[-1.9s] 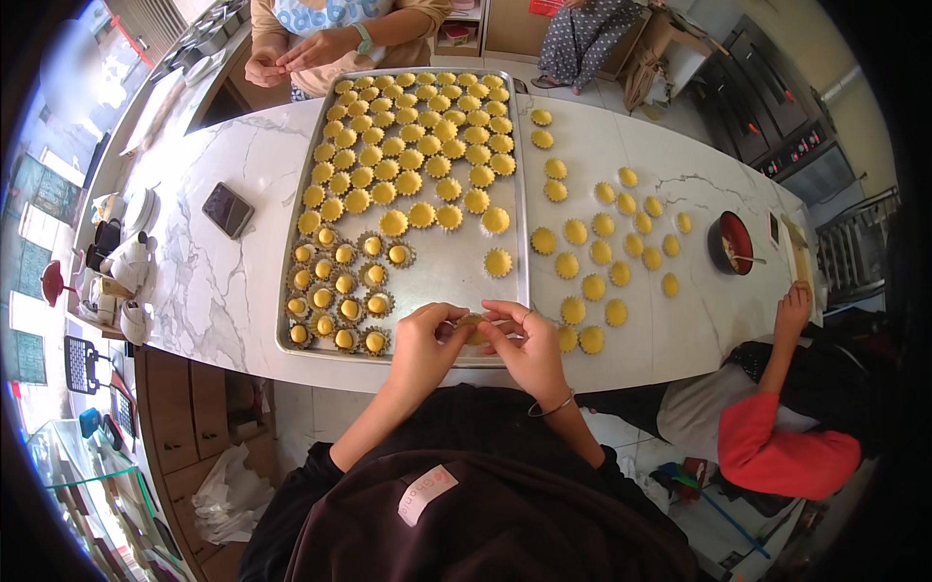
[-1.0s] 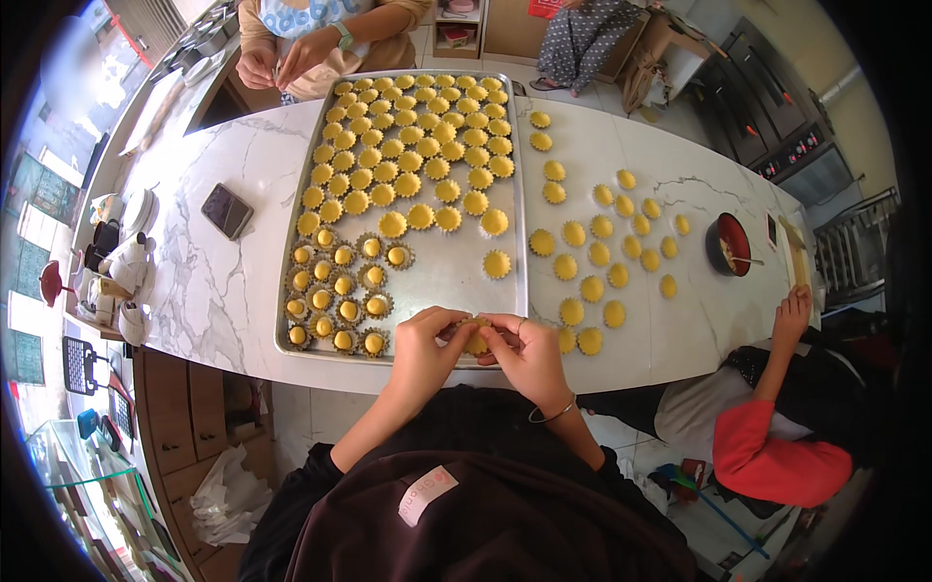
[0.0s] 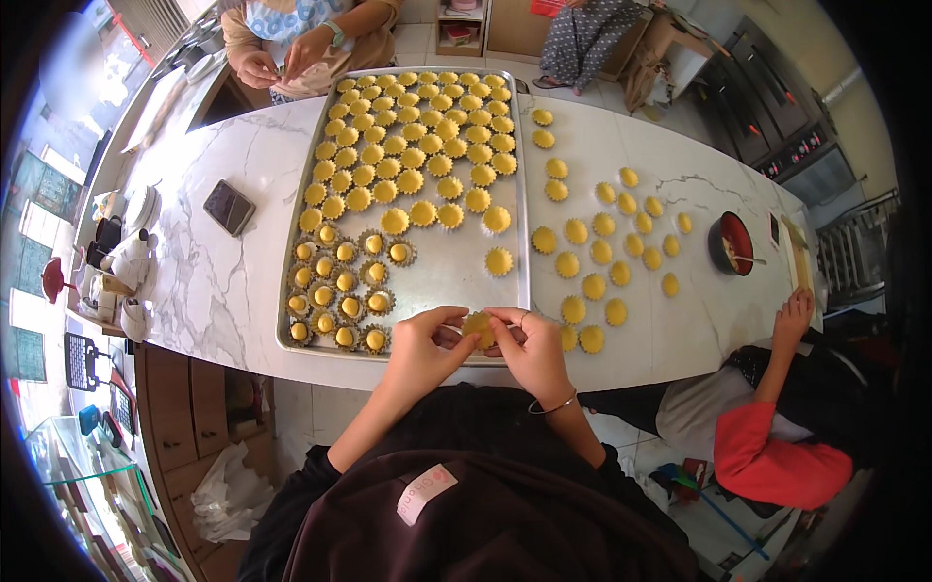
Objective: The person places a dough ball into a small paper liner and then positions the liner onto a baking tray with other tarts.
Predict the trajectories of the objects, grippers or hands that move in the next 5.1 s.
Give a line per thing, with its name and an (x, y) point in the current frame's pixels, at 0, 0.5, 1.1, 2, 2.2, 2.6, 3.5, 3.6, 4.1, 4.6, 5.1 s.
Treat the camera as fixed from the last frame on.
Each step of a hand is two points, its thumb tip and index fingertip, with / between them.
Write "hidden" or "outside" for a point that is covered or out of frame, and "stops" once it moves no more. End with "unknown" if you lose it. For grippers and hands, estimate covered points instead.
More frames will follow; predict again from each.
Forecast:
left hand: (472, 339)/(466, 313) (470, 331)/(475, 309) (470, 330)/(473, 311) (468, 329)/(472, 310) (466, 325)/(465, 310) (469, 331)/(472, 307) (475, 333)/(475, 312) (475, 330)/(473, 311) (473, 328)/(474, 311) (471, 328)/(475, 310) (459, 311)/(469, 307)

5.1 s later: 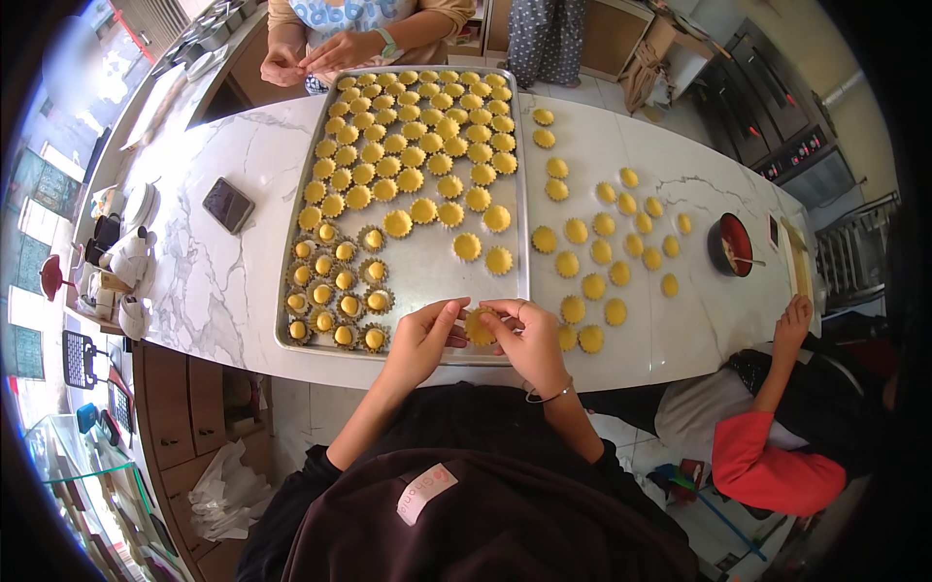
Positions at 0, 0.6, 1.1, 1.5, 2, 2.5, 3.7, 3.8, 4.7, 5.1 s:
fluted metal tart mold with yellow dough: (481, 326) (473, 325) (477, 320) (487, 311) (487, 308) (475, 318) (498, 303) stops
fluted metal tart mold with yellow dough: (377, 300) (377, 300) (377, 300) (377, 300) (377, 300) (377, 300) (379, 299) (379, 299) (448, 337) (449, 327)
left hand: (459, 310)/(469, 306) (454, 302)/(464, 310) (451, 305)/(466, 299) (469, 336)/(467, 287) (474, 330)/(463, 287) (468, 313)/(469, 305) (392, 316)/(368, 289) (390, 313)/(368, 288) (451, 356)/(436, 321) (451, 346)/(442, 317)
right hand: (484, 317)/(482, 303) (487, 314)/(476, 307) (496, 311)/(482, 302) (505, 306)/(491, 294) (506, 306)/(493, 289) (487, 319)/(479, 295) (548, 332)/(553, 315) (547, 344)/(552, 327) (452, 344)/(456, 314) (452, 327)/(449, 312)

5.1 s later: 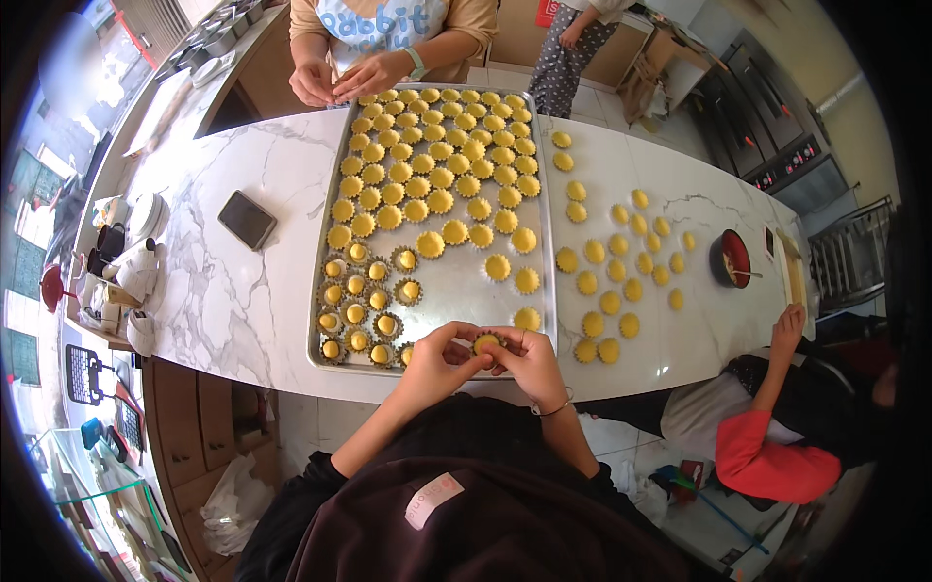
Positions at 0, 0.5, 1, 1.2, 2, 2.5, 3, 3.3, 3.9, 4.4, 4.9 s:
left hand: (487, 362)/(478, 335) (477, 350)/(475, 334) stops

